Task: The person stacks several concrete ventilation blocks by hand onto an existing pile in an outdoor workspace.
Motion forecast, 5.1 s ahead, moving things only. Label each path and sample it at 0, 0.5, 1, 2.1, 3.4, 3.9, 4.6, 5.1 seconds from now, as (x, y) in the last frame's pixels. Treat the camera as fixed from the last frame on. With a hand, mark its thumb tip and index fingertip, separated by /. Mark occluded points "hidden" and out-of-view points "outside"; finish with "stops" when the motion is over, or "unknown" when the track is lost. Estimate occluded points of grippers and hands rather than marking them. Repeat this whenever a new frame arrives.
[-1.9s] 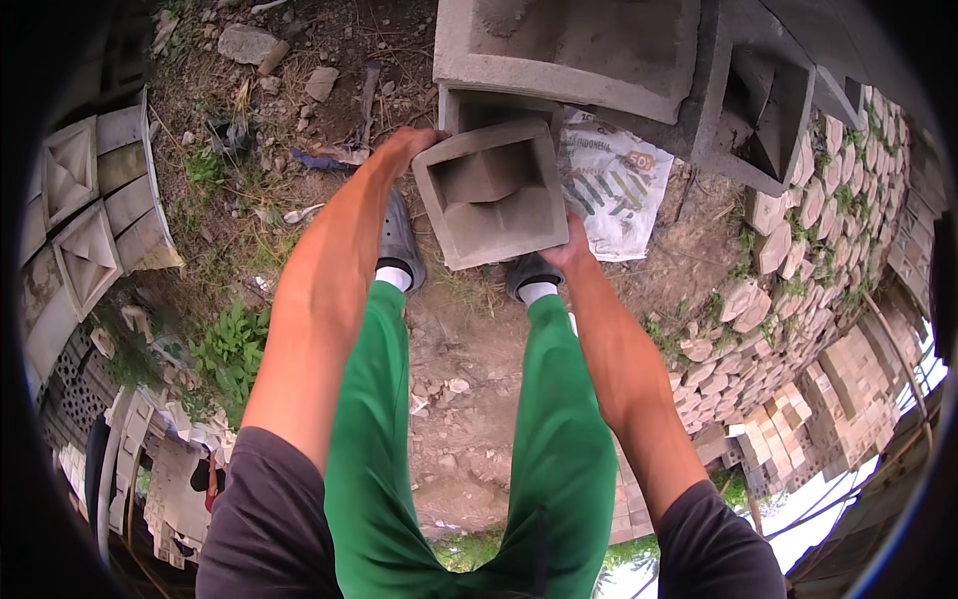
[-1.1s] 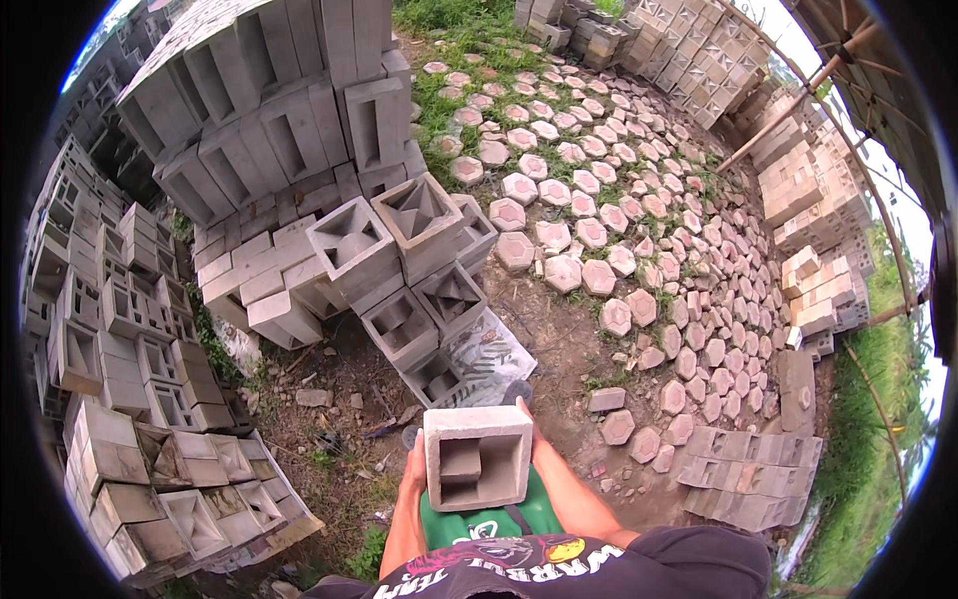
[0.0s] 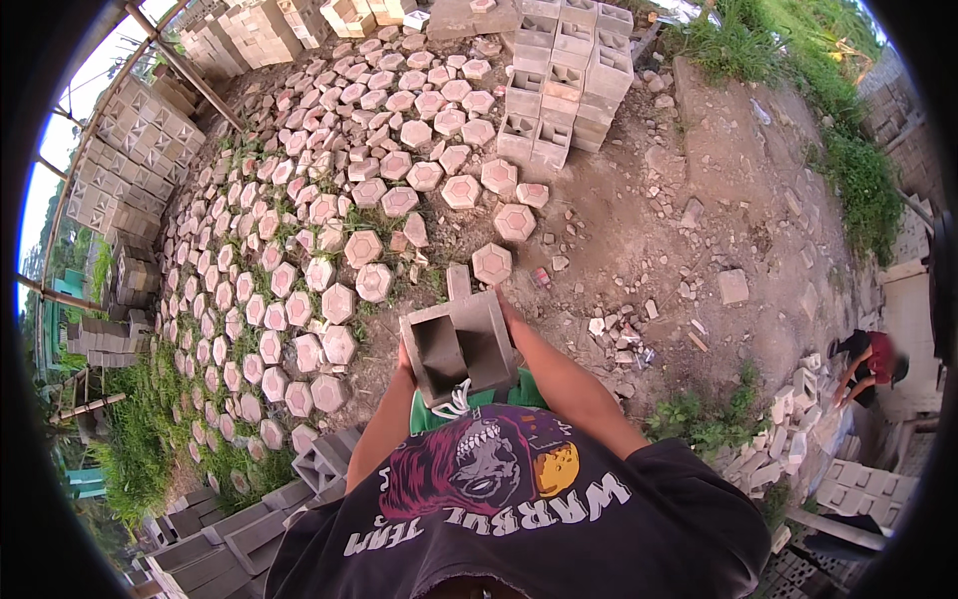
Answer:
gray concrete ventilation block with square pattern: (458, 349) (463, 261) (422, 148) (488, 42) (557, 67) (561, 69) stops
left hand: (405, 325)/(436, 322) (425, 231)/(449, 237) (393, 139)/(413, 143) (463, 38)/(477, 45) (528, 75)/(536, 86) (529, 80)/(537, 88) (527, 84)/(538, 92) unknown
right hand: (498, 283)/(474, 300) (526, 232)/(500, 242) (483, 131)/(464, 141) (530, 45)/(512, 52) (581, 85)/(569, 89) (585, 84)/(579, 92) (577, 80)/(583, 88) (565, 89)/(569, 105)

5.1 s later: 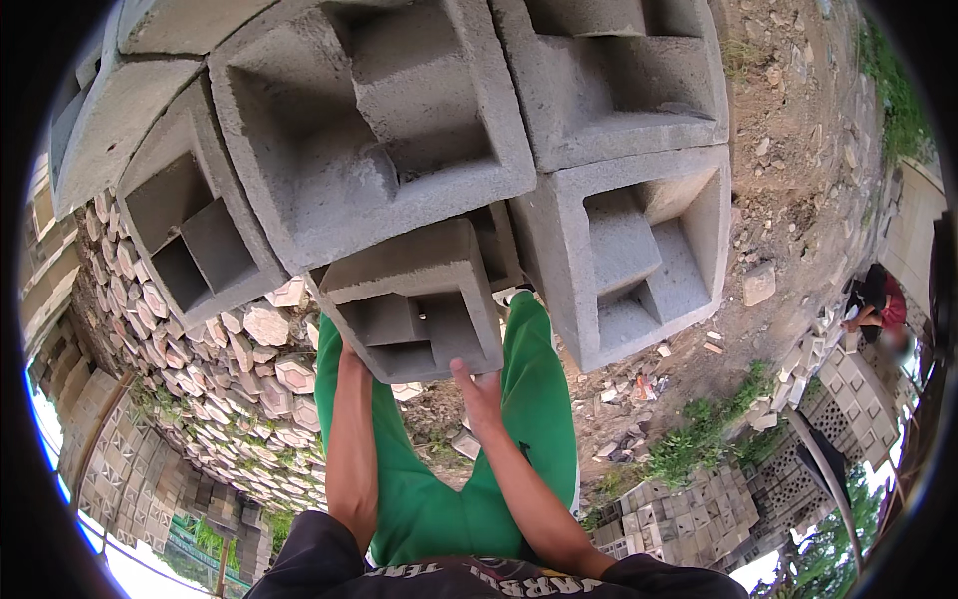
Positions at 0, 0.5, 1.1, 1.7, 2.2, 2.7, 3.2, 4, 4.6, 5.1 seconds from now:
gray concrete ventilation block with square pattern: (415, 310) (438, 292) (452, 279) (447, 279) (447, 279) (447, 279) (447, 279) hidden hidden hidden
right hand: (461, 355)/(486, 335) (484, 327)/(498, 307) (492, 308)/(502, 286) (480, 406)/(469, 370) (536, 451)/(545, 447) (491, 559)/(483, 552) (580, 552)/(580, 540) (668, 527)/(654, 520) (613, 560)/(601, 555) (577, 558)/(575, 554)

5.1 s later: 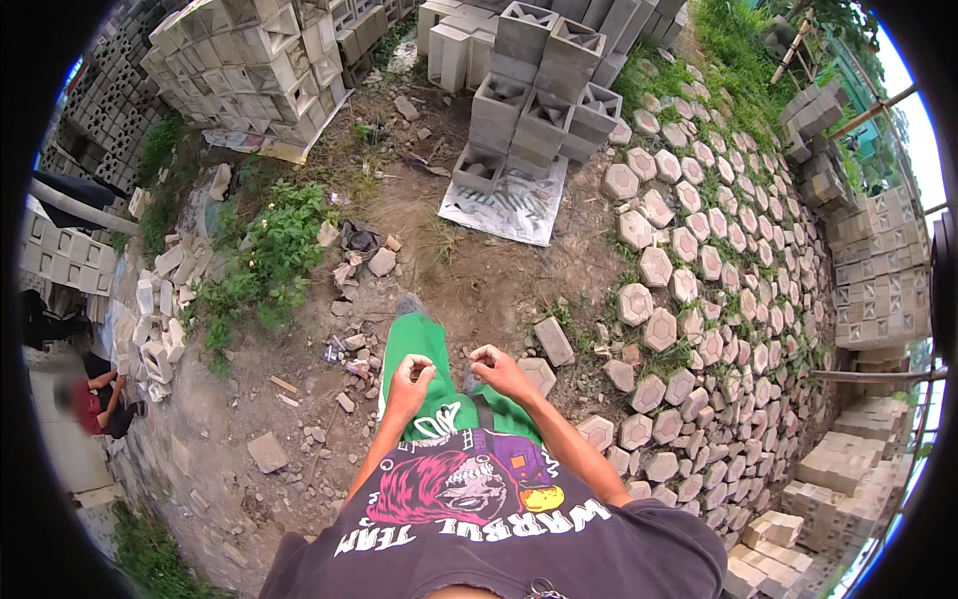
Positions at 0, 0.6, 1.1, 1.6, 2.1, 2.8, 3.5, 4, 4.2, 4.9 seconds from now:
gray concrete ventilation block with curved pattern: (479, 169) (479, 169) (479, 169) (479, 169) (484, 177) (478, 109) (467, 70) (533, 111) (577, 165) (617, 356)
left hand: (430, 367)/(431, 368) (448, 189)/(445, 211) (447, 179)/(442, 190) (466, 180)/(452, 176) (463, 181)/(458, 175) (451, 113)/(442, 137) (455, 35)/(479, 52) (555, 54)/(562, 88) (622, 111)/(617, 148) (690, 375)/(658, 388)
right hand: (473, 365)/(474, 363) (511, 234)/(518, 254) (516, 155)/(523, 167) (506, 187)/(513, 193) (499, 194)/(507, 191) (516, 130)/(518, 128) (535, 70)/(512, 88) (605, 150)/(576, 138) (635, 227)/(609, 214) (561, 428)/(577, 410)

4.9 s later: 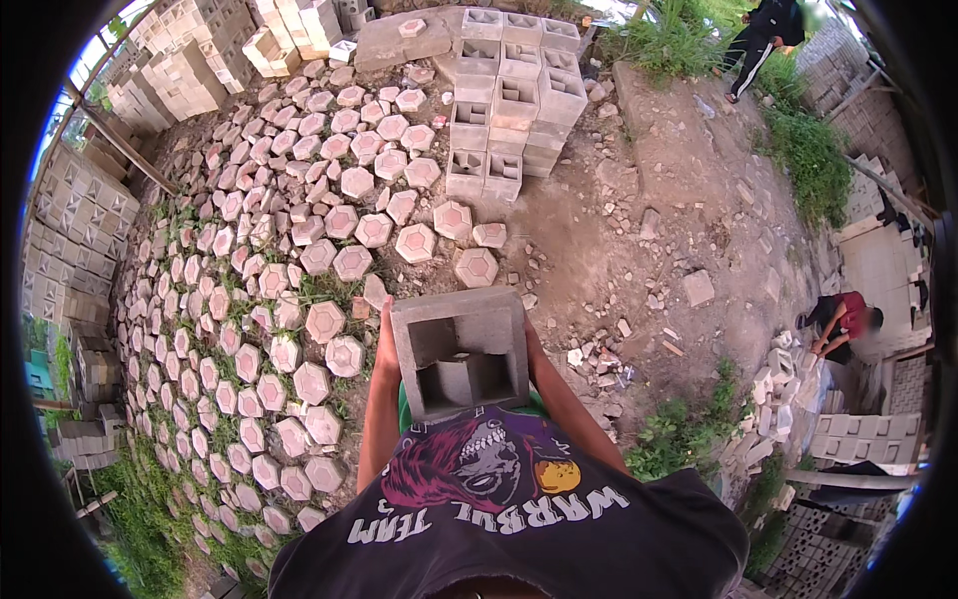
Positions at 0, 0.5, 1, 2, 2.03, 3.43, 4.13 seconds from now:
gray concrete ventilation block with curved pattern: (461, 352) (418, 260) (437, 152) (424, 61) (421, 60) (459, 103) (468, 103)
left hand: (384, 303)/(416, 302) (355, 223)/(387, 228) (382, 123)/(408, 129) (409, 46)/(422, 56) (408, 46)/(420, 56) (441, 115)/(439, 119) (450, 120)/(450, 121)
right hand: (523, 305)/(494, 310) (487, 221)/(465, 231) (493, 135)/(471, 145) (478, 78)/(463, 87) (475, 77)/(461, 87) (470, 118)/(483, 127) (476, 118)/(492, 122)

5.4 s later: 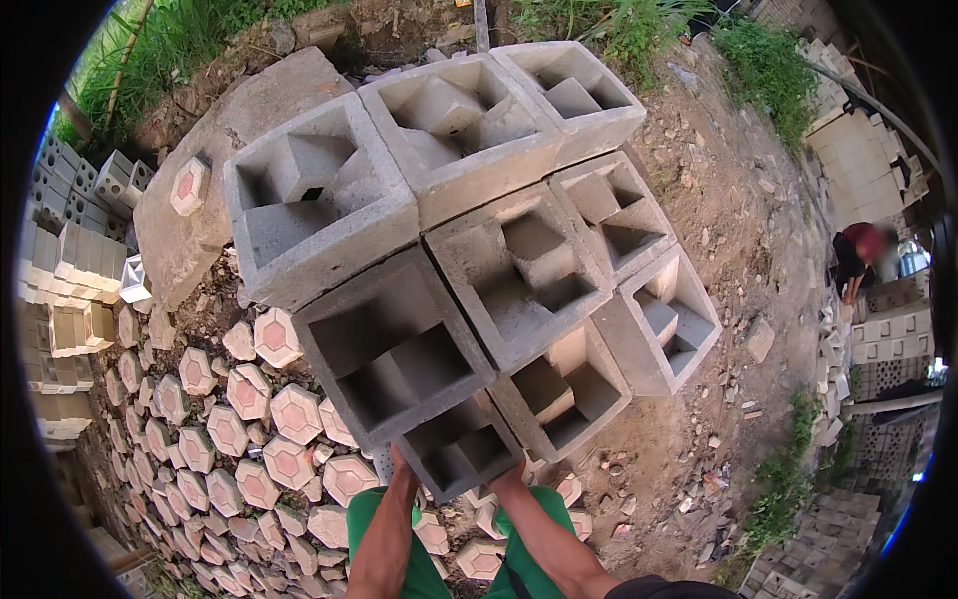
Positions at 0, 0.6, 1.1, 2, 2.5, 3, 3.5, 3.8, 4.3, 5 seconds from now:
left hand: (403, 427)/(416, 419) (454, 526)/(450, 510) (411, 565)/(394, 556) outside (743, 583)/(736, 582) (764, 579)/(759, 576) outside outside unknown
right hand: (517, 438)/(499, 424) (467, 502)/(452, 498) (509, 587)/(513, 582) outside outside outside outside outside outside outside

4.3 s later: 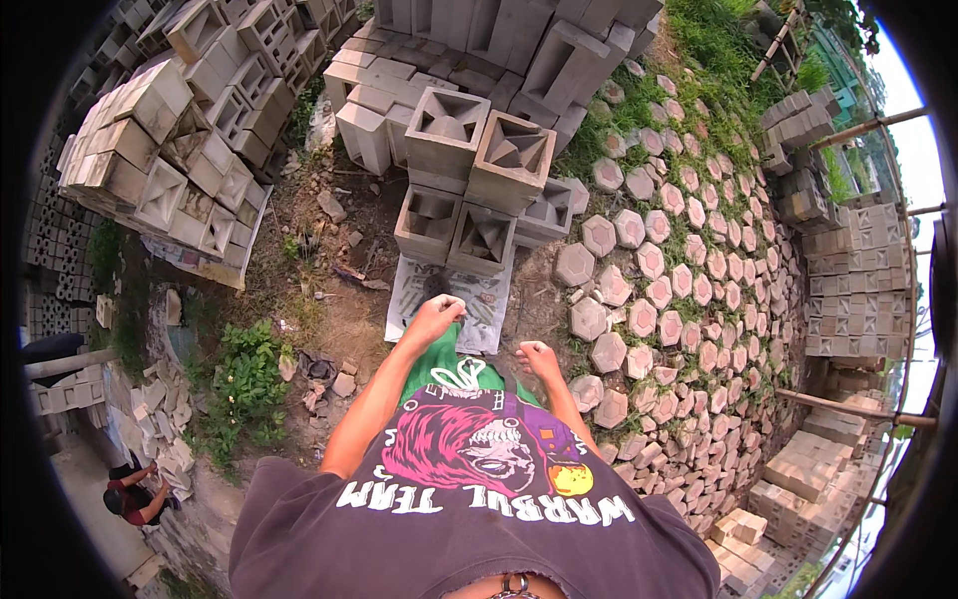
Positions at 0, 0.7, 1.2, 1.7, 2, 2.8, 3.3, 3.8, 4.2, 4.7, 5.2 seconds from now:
tan concrete ventilation block with triangular pattern: (512, 157) (511, 160) (513, 177) (516, 191) (520, 189) (515, 337) (516, 456) (463, 496) (444, 522) (464, 546) (530, 579)
left hand: (460, 302)/(461, 305) (475, 168)/(456, 183) (493, 193)/(476, 196) (474, 193)/(481, 211) (475, 184)/(486, 205) (488, 392)/(487, 370) (544, 503)/(528, 494) (504, 529)/(488, 519) (494, 549)/(477, 543) (509, 572)/(500, 568) (570, 591)/(556, 590)
right hand: (520, 342)/(519, 344) (539, 186)/(551, 187) (535, 187)/(538, 173) (560, 152)/(538, 166) (542, 159)/(526, 166) (474, 298)/(476, 321) (457, 466)/(476, 469) (411, 515)/(433, 515) (419, 535)/(416, 539) (442, 546)/(436, 554) (510, 588)/(504, 593)

